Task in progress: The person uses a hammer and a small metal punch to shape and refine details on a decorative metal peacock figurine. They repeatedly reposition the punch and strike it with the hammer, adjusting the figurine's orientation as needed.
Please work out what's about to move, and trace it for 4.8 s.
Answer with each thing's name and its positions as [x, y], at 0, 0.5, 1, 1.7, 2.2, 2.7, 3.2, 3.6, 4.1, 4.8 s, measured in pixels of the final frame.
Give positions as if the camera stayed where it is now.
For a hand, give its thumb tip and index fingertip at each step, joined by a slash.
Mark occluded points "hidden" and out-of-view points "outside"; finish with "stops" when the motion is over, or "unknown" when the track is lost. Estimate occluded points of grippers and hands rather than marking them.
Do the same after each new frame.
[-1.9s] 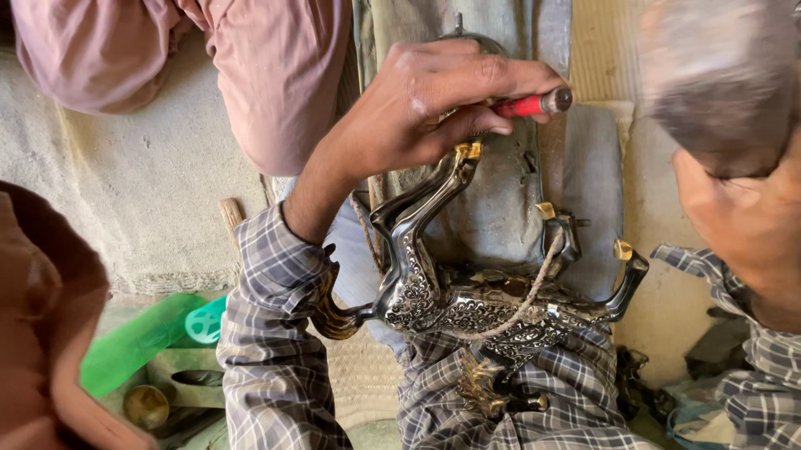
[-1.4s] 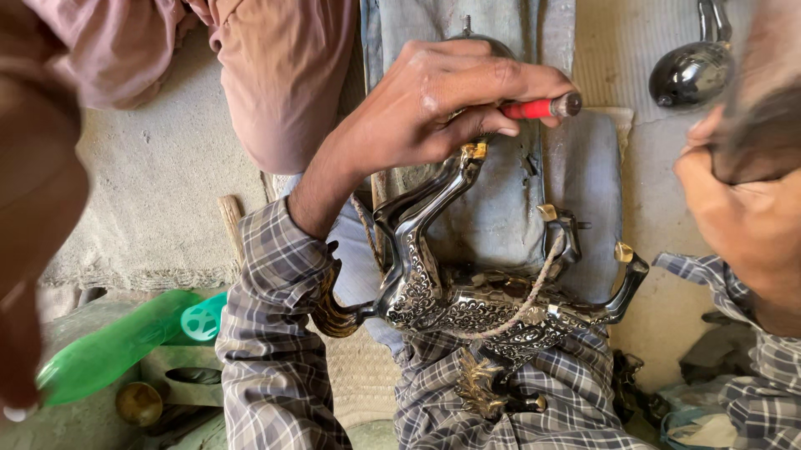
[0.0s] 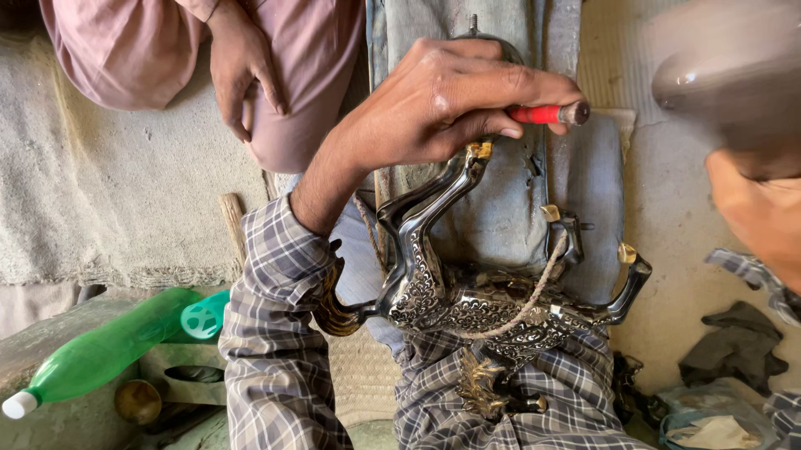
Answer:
dark wooden mallet stick: [738, 81] [698, 101] [772, 88] [683, 76] [648, 59] [734, 57] [781, 59] [674, 47] [605, 49] [758, 25]
short red-wrapped metal punch: [542, 114] [544, 114] [548, 86] [490, 66] [492, 87] [497, 88] [491, 87] [494, 80] [500, 76] [508, 71]
left hand: [514, 131]/[549, 91] [515, 130]/[546, 92] [522, 121]/[557, 65] [498, 91]/[488, 29] [495, 101]/[490, 49] [494, 108]/[491, 65] [497, 98]/[492, 55] [496, 99]/[490, 63] [497, 92]/[495, 46] [492, 97]/[502, 49]
right hand: [731, 143]/[757, 90] [724, 137]/[756, 78] [715, 137]/[755, 72] [717, 109]/[749, 46] [721, 99]/[735, 36] [705, 102]/[701, 52] [708, 105]/[693, 67] [685, 81]/[669, 53] [702, 72]/[682, 39] [726, 64]/outside

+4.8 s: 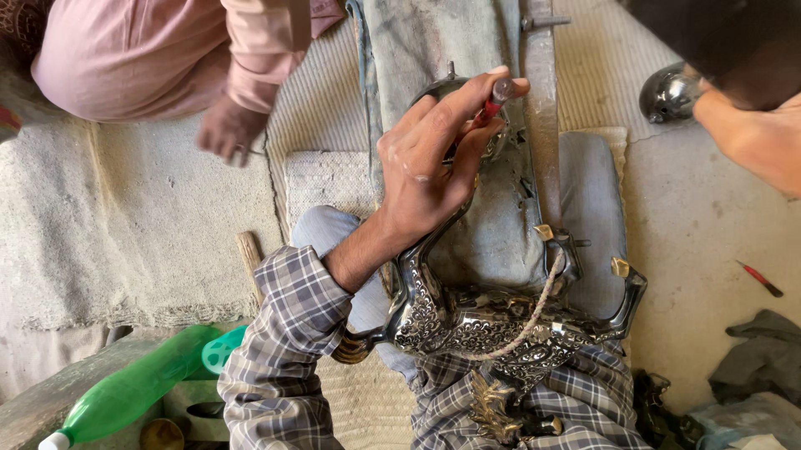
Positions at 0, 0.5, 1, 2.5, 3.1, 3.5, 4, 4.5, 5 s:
dark wooden mallet stick: [726, 44] [603, 36] [541, 79] [562, 62] [565, 58] [695, 25] [637, 234] [694, 240] [694, 240]
short red-wrapped metal punch: [494, 103] [458, 117] hidden hidden [461, 120] [447, 148] [441, 271] [438, 347] [436, 399]
left hand: [482, 126]/[485, 85] [470, 129]/[455, 87] [470, 139]/[453, 116] [468, 126]/[449, 91] [472, 127]/[458, 97] [465, 188]/[459, 155] outside outside [437, 374]/[434, 355]
right hand: [703, 80]/[676, 18] [695, 66]/[685, 22] [652, 73]/[575, 9] [698, 72]/[601, 3] [692, 76]/[595, 8] [682, 85]/outside [612, 237]/[659, 190] [589, 247]/[583, 218] [582, 248]/[571, 206]

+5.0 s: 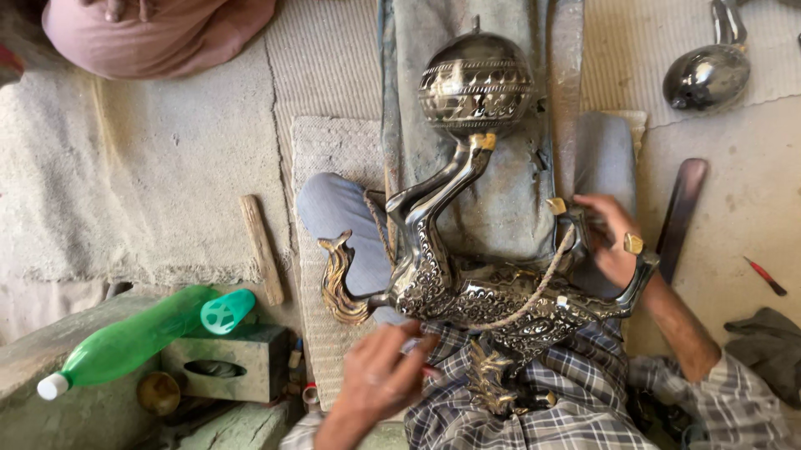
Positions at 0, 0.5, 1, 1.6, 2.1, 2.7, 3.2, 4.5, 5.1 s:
short red-wrapped metal punch: [429, 371] [462, 364] [268, 339] [340, 205] [304, 232] [296, 235] [283, 234] [284, 237] [285, 245]
engraved metal horse figurine on ball: [476, 294] [476, 294] [476, 294] [476, 294] [456, 292] [460, 298] [455, 294] [465, 293] [478, 294]
thin twisted rope: [538, 291] [536, 272] [435, 230] [519, 156] [506, 154] stops
bunch of keys with clip: hidden hidden hidden hidden hidden [668, 359] [697, 312] stops
left hand: [432, 347]/[431, 329] [462, 332]/[452, 316] [285, 293]/[288, 301] [383, 209]/[359, 202] [332, 246]/[327, 241] [315, 253]/[313, 247] [293, 246]/[296, 252] [290, 251]/[293, 252] [328, 266]/[335, 253]
right hand: [586, 234]/[579, 191] [617, 129]/[604, 135] [584, 142]/[581, 140] [673, 78]/[662, 62] [648, 329]/[673, 324] [673, 334]/[697, 325] [630, 355]/[646, 344] [616, 340]/[628, 334] [647, 362]/[651, 337]

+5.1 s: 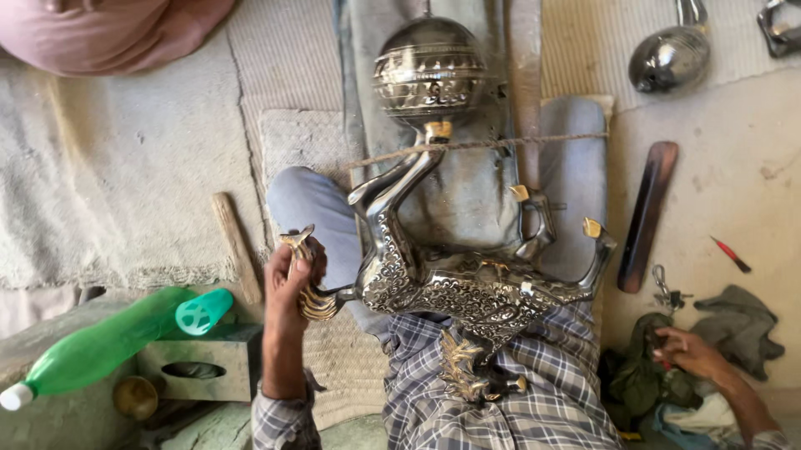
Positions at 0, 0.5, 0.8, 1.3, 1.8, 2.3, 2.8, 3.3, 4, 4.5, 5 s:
dark wooden mallet stick: [647, 216] [647, 216] [647, 216] [647, 216] [647, 216] [653, 204] [755, 101] [617, 28] [667, 4] [648, 2] [626, 62]
short red-wrapped metal punch: [256, 243] [259, 249] [293, 278] [348, 323] stops
long steel punch with red band: hidden [682, 209] [557, 135] [448, 182] [424, 152] [441, 69] [444, 106] hidden hidden hidden hidden
engraved metal horse figurine on ball: [448, 284] [428, 282] [424, 282] [431, 286] stops
dark green cloth tool pouch: [645, 373] [657, 358] stops
left hand: [305, 262]/[313, 249] [268, 238]/[283, 224] [273, 264]/[270, 253] [243, 287]/[234, 274] [427, 160]/[433, 139] [453, 96]/[449, 47] [445, 110]/[440, 76] [416, 130]/[410, 115] [441, 149]/[416, 86] [419, 124]/[415, 111] [427, 128]/[423, 105]
right hand: [627, 343]/[630, 318] [683, 206]/[676, 181] [540, 171]/[541, 78] [456, 221]/[457, 111] [584, 184]/[618, 130] [625, 223]/[660, 209] [629, 193]/[671, 129] [557, 135]/[564, 80] [601, 100]/[585, 91] [619, 106]/[603, 85] [616, 126]/[603, 82]

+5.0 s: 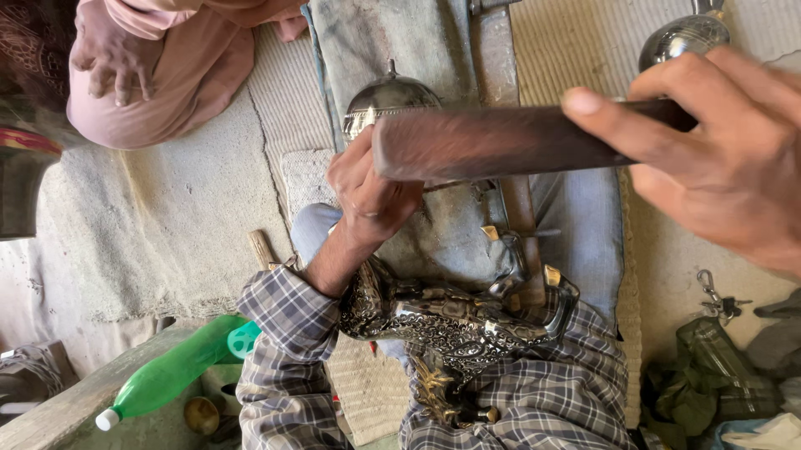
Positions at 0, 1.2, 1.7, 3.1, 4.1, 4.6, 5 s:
dark wooden mallet stick: [532, 140] [565, 112] [530, 132] [658, 92] [678, 102] [646, 94] [642, 83]
long steel punch with red band: hidden hidden hidden [502, 118] [521, 116] [526, 111] [526, 93]
left hand: [429, 157]/[419, 139] [418, 148]/[424, 122] [440, 132]/[435, 126] [480, 147]/[519, 88] [499, 137]/[551, 81] [501, 136]/[555, 78] [504, 128]/[552, 56]
right hand: [621, 137]/[582, 108] [661, 123]/[612, 78] [666, 125]/[613, 79] [614, 163]/[705, 99] [642, 150]/[717, 72] [655, 136]/[705, 84] [644, 140]/[707, 73]

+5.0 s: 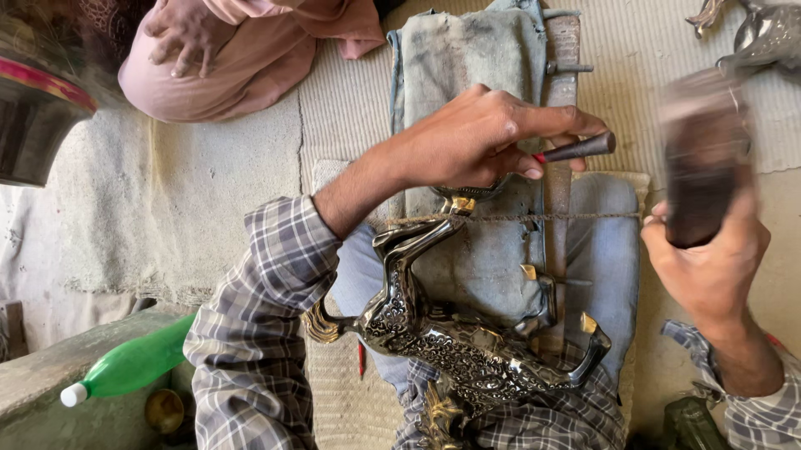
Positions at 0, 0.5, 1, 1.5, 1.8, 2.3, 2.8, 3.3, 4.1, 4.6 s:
dark wooden mallet stick: [703, 160] [683, 169] [749, 241] [796, 174] [717, 173] [717, 175] [762, 147] [747, 173] [737, 169] outside
long steel punch with red band: [572, 150] [570, 150] [525, 145] [533, 178] [538, 175] [527, 172] [549, 173] [543, 173] [537, 172] [544, 156]
left hand: [543, 178]/[604, 123] [553, 164]/[601, 117] [515, 175]/[546, 126] [514, 196]/[552, 163] [521, 196]/[549, 166] [529, 190]/[558, 157] [527, 190]/[563, 160] [528, 194]/[568, 156] [529, 191]/[567, 159] [525, 180]/[561, 139]
right hand: [660, 217]/[729, 168] [660, 220]/[722, 174] [664, 257]/[739, 226] [778, 241]/[781, 248] [776, 221]/[779, 233] outside outside/[792, 157] outside/[796, 151] outside outside

